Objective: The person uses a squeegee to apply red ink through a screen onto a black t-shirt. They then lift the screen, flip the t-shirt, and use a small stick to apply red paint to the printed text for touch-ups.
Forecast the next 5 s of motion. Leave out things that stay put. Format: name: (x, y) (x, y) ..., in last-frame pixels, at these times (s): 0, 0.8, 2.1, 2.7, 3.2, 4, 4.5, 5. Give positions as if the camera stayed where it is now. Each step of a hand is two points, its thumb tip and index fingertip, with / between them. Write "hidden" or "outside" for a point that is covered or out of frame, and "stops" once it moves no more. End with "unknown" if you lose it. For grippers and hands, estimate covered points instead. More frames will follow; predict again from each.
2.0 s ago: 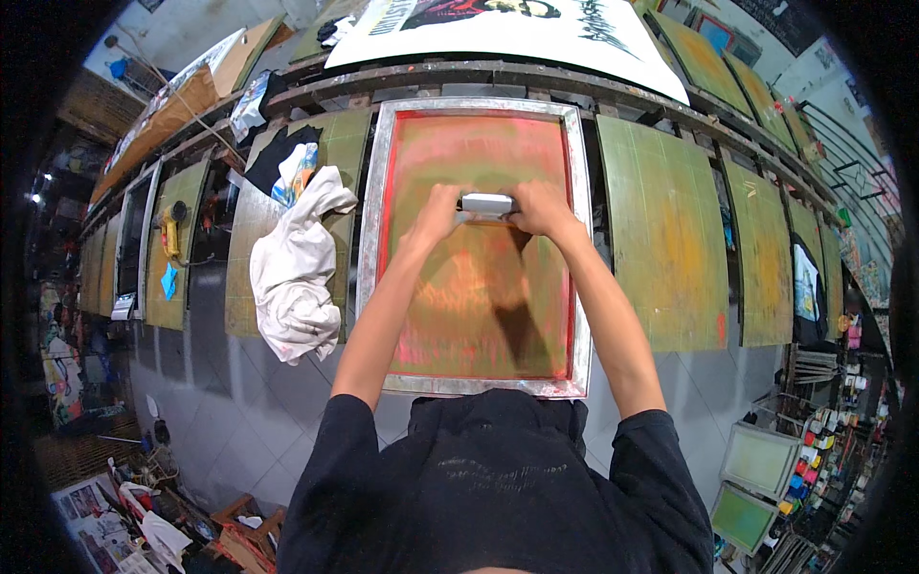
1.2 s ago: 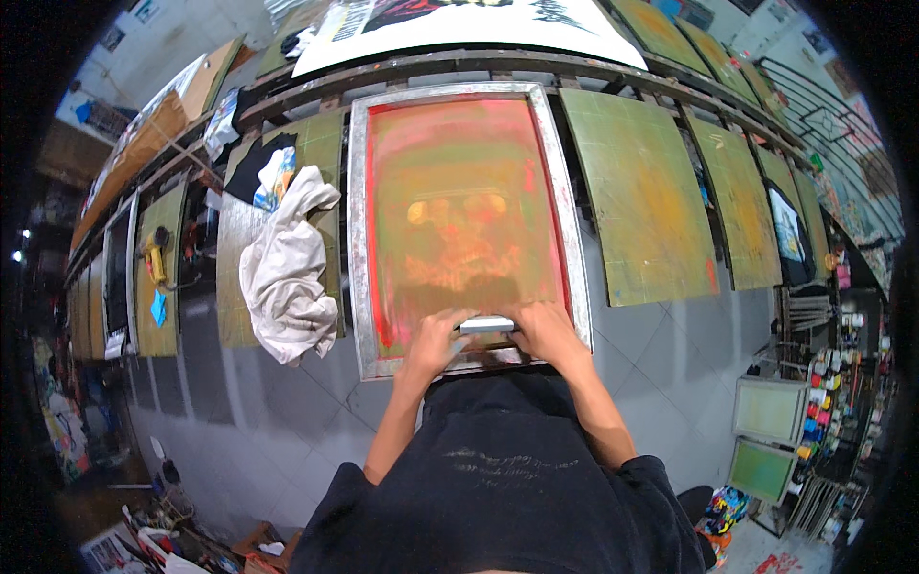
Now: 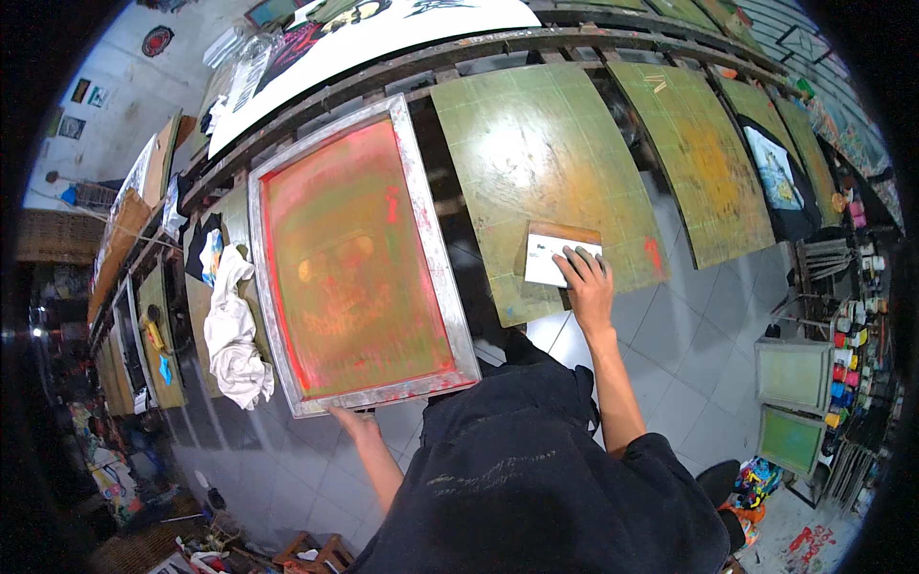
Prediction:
aluminium printing screen with red ink: (352, 261) (352, 261) (382, 210) (544, 117) (532, 97) (513, 104) stops
left hand: (323, 403)/(335, 390) (289, 401)/(300, 400) (326, 412)/(340, 417) (432, 256)/(434, 282) (441, 214)/(446, 246) (434, 207)/(440, 236) stops
right hand: (574, 277)/(559, 255) (536, 298)/(541, 266) (560, 305)/(573, 291) (674, 224)/(681, 223) (655, 176)/(664, 182) (631, 163)/(640, 167) stops

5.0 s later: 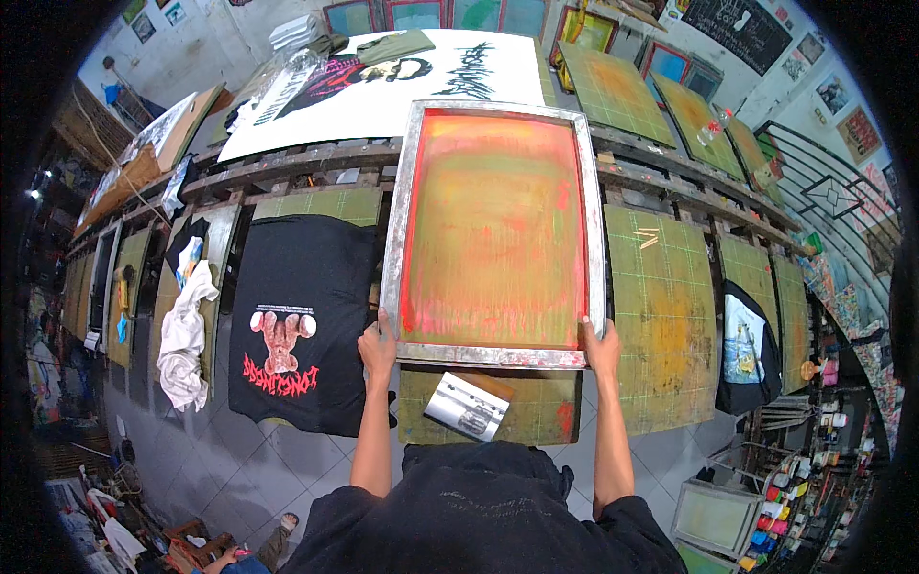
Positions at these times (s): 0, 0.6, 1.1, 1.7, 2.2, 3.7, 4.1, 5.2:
black t-shirt with teddy bear print and red lettering: (299, 317) (299, 317) (299, 317) (299, 317) (299, 317) (328, 313) (314, 326) (291, 382)
left hand: (382, 310)/(385, 333) (379, 310)/(386, 327) (362, 320)/(372, 313) (282, 414)/(287, 406) (273, 405)/(259, 389) (267, 400)/(270, 397) (247, 402)/(251, 405) (222, 454)/(227, 448)
right hand: (586, 318)/(598, 322) (587, 322)/(611, 316) (566, 345)/(607, 329) (406, 423)/(410, 397) (302, 401)/(294, 368) (426, 397)/(422, 394) (421, 405)/(417, 402) (442, 444)/(433, 435)

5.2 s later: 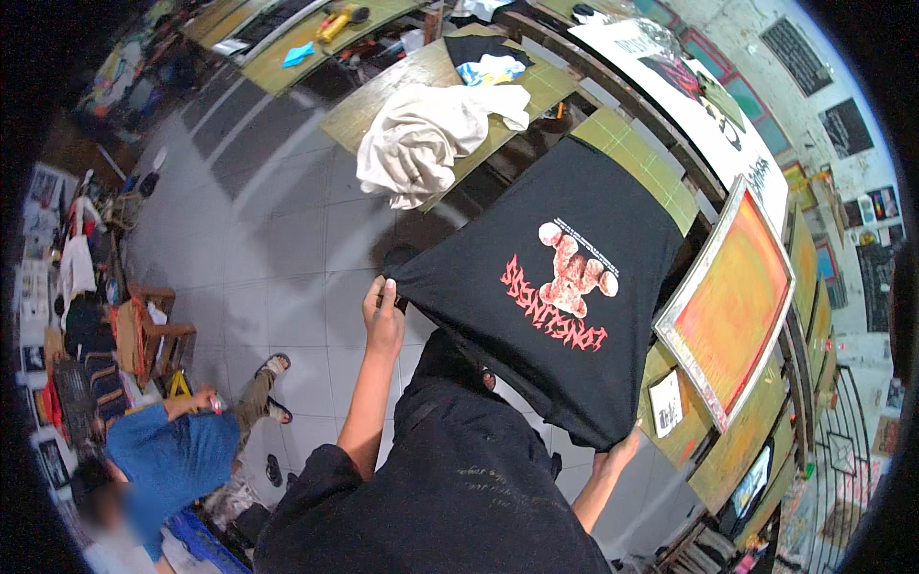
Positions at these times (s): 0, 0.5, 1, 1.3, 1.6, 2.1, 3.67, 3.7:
black t-shirt with teddy bear print and red lettering: (567, 280) (549, 329) (540, 343) (533, 323) (542, 301) (549, 278) (593, 238) (595, 242)
left hand: (389, 278)/(400, 276) (361, 348)/(367, 341) (345, 313)/(350, 305) (370, 304)/(372, 299) (431, 280)/(420, 273) (505, 194)/(505, 178) (563, 203)/(577, 178) (557, 214)/(575, 189)
right hand: (641, 420)/(626, 407) (642, 450)/(627, 438) (638, 465)/(625, 450) (608, 454)/(589, 450) (581, 409)/(581, 418) (644, 291)/(653, 290) (586, 347)/(611, 347) (571, 356)/(596, 359)

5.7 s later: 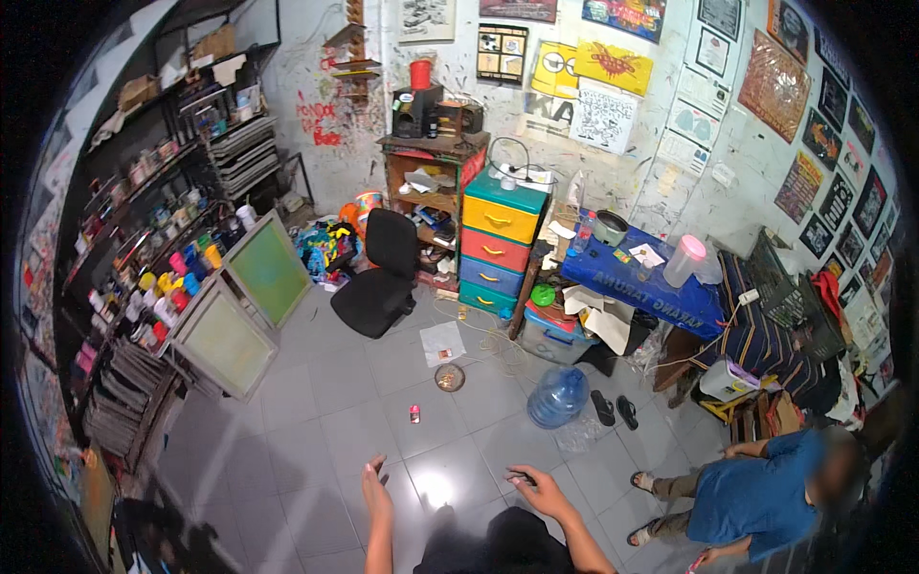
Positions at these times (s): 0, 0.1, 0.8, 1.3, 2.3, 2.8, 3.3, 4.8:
left hand: (364, 473)/(383, 467) (365, 455)/(384, 450) (425, 352)/(439, 361) (432, 296)/(444, 308) (442, 237)/(451, 251) (441, 235)/(448, 250) (444, 228)/(450, 243) (350, 210)/(359, 222)
right hand: (515, 487)/(511, 474) (517, 478)/(513, 466) (536, 354)/(534, 349) (536, 304)/(532, 300) (517, 239)/(514, 240) (512, 213)/(508, 216) (512, 212)/(507, 214) (471, 128)/(472, 128)

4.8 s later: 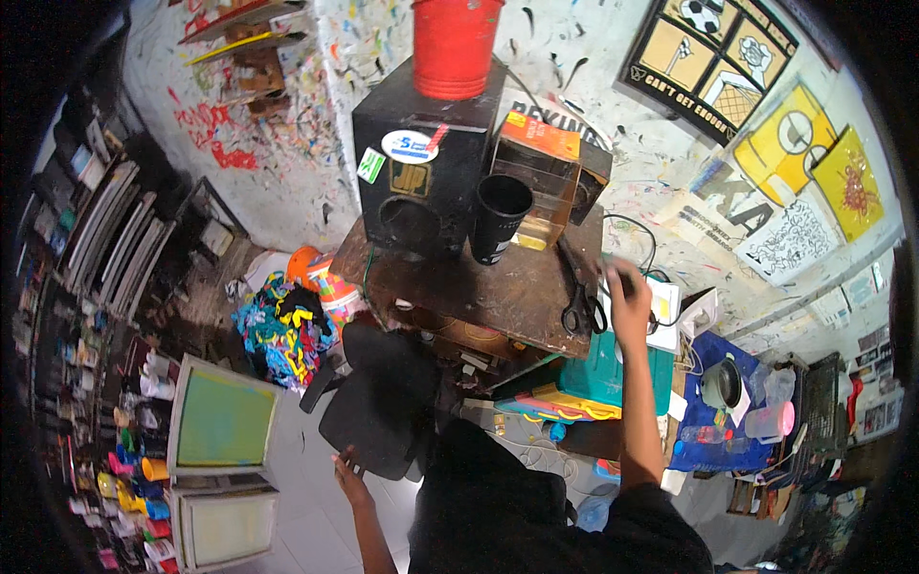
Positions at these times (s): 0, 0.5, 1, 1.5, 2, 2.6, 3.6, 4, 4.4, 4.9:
left hand: (332, 456)/(350, 447) (341, 432)/(357, 433) (357, 385)/(372, 390) (362, 376)/(375, 382) (454, 281)/(451, 277) (521, 197)/(521, 184) (534, 193)/(532, 180) (545, 186)/(537, 174) (534, 171)/(534, 163) (543, 184)/(532, 145)
right hand: (609, 272)/(606, 265) (540, 207)/(535, 202) (533, 226)/(521, 220) (520, 223)/(512, 226) (524, 228)/(525, 235) (521, 212)/(523, 222) (556, 202)/(525, 180) (562, 175)/(544, 137) (553, 181)/(540, 151) (543, 169)/(531, 143)

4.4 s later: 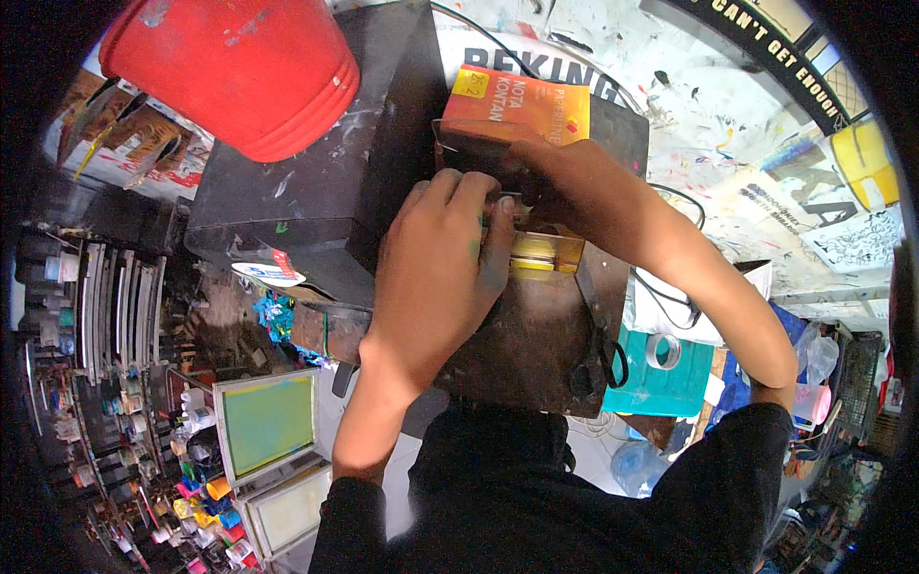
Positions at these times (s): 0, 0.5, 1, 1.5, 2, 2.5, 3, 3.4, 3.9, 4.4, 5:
small thin wooden stick: hidden (485, 267) (301, 551) outside outside outside outside outside outside outside outside
left hand: (495, 210)/(493, 191) (485, 321)/(441, 257) (323, 562)/(302, 562) outside outside outside outside outside outside outside outside
right hand: (538, 199)/(508, 153) (484, 282)/(460, 203) (304, 553)/(297, 536) outside outside outside outside outside outside outside outside

